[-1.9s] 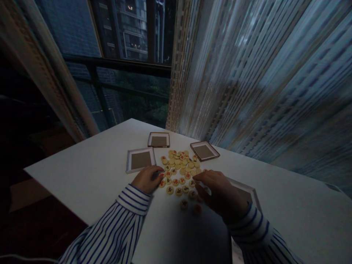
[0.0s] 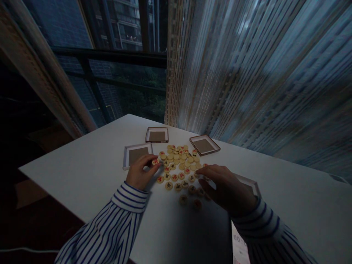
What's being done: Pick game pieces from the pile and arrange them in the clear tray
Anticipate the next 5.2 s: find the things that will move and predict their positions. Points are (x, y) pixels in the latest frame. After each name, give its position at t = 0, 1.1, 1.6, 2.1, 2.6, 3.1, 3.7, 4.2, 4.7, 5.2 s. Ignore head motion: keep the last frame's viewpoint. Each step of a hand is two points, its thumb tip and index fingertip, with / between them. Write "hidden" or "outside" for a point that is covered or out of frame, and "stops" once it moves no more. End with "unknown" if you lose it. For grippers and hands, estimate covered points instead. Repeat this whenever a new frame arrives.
round wooden chess piece with red character: (155, 162) (169, 170) (196, 177) (224, 176) (227, 174) (237, 184) (244, 195) (253, 194) (262, 193) (264, 194)
left hand: (160, 164)/(158, 158) (174, 174)/(170, 165) (202, 184)/(198, 172) (230, 184)/(226, 172) (237, 182)/(228, 167) (242, 184)/(236, 177) (252, 196)/(242, 191) (250, 199)/(246, 195) (237, 193)/(234, 187) (233, 196)/(233, 187)
right hand: (201, 180)/(196, 176) (216, 181)/(208, 171) (229, 182)/(219, 170) (244, 179)/(234, 179) (247, 176)/(240, 177) (269, 191)/(261, 187) (248, 205)/(247, 194) (248, 206)/(246, 196) (264, 199)/(261, 191) (267, 201)/(261, 190)

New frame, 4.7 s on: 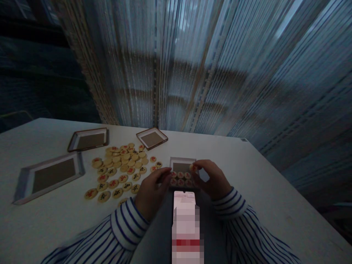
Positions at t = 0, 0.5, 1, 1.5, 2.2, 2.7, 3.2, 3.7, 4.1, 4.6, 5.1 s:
round wooden chess piece with red character: (193, 168) (197, 168) (196, 172) (194, 174) stops
left hand: (172, 176)/(172, 171) (170, 180)/(173, 171) (170, 180)/(172, 173) (170, 181)/(172, 173) (170, 181)/(172, 173) (171, 181)/(173, 174) (172, 182)/(175, 179) (171, 184)/(175, 179) stops
right hand: (194, 172)/(192, 166) (199, 173)/(195, 165) (197, 175)/(194, 169) (196, 175)/(191, 171) (195, 177)/(191, 175) (198, 178)/(192, 177) (200, 172)/(194, 167) (200, 170)/(195, 165) (201, 180)/(195, 177) (198, 183)/(193, 183) (197, 183)/(193, 183)

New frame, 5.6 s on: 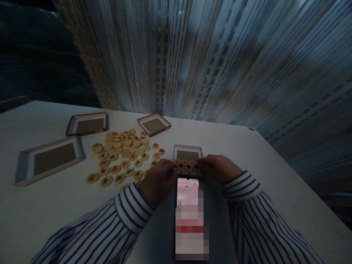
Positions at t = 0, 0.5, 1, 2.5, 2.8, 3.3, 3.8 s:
right hand: (202, 166)/(197, 165) (205, 162)/(199, 157) (203, 163)/(198, 158) (204, 170)/(198, 167) (206, 167)/(199, 162) (206, 167)/(199, 161) (213, 152)/(209, 149)

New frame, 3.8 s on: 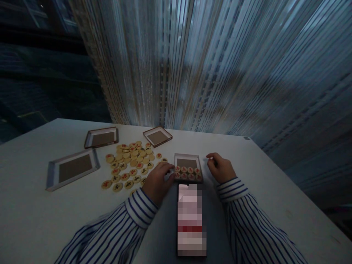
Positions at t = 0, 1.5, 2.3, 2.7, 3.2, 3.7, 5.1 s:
round wooden chess piece with red character: (133, 145) (133, 145) hidden hidden hidden (139, 134) (153, 142)
left hand: (172, 174)/(175, 169) (112, 157)/(115, 154) (130, 146)/(130, 139) (135, 144)/(133, 140) (137, 144)/(134, 143) (137, 136)/(139, 130) (154, 145)/(153, 135)
right hand: (210, 160)/(206, 158) (187, 151)/(183, 149) (155, 148)/(151, 145) (154, 147)/(150, 145) (157, 148)/(153, 146) (159, 148)/(155, 145) (186, 159)/(181, 156)

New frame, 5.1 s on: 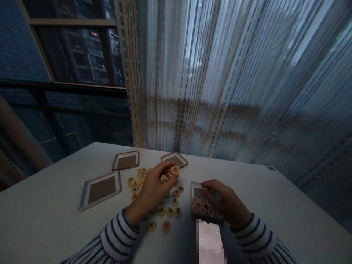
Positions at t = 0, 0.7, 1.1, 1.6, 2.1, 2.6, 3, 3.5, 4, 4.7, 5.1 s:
round wooden chess piece with red character: (174, 170) (190, 177) (194, 188) (199, 197) (205, 199) (204, 201) (208, 198) (214, 196) (221, 192) (216, 192) (215, 193)
left hand: (176, 174)/(175, 164) (194, 182)/(189, 172) (194, 188)/(193, 186) (203, 201)/(198, 192) (203, 200)/(204, 195) (204, 202)/(202, 200) (204, 202)/(204, 201) (194, 203)/(194, 195) (194, 214)/(197, 201) (195, 212)/(197, 200) (195, 211)/(197, 200)
right hand: (206, 191)/(201, 187) (218, 194)/(212, 191) (219, 196)/(213, 194) (213, 205)/(207, 199) (210, 207)/(206, 200) (206, 209)/(205, 201) (206, 207)/(205, 201) (215, 200)/(213, 194) (222, 196)/(220, 190) (216, 193)/(214, 191) (216, 195)/(213, 193)

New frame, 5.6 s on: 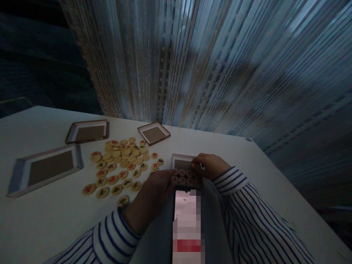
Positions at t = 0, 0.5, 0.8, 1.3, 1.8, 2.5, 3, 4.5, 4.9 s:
right hand: (195, 166)/(193, 166) (194, 167)/(192, 166) (194, 167)/(192, 167) (196, 168)/(192, 169) (197, 168)/(193, 169) (198, 169)/(191, 168) (198, 170)/(192, 170) (200, 173)/(192, 173) (199, 173)/(193, 174)

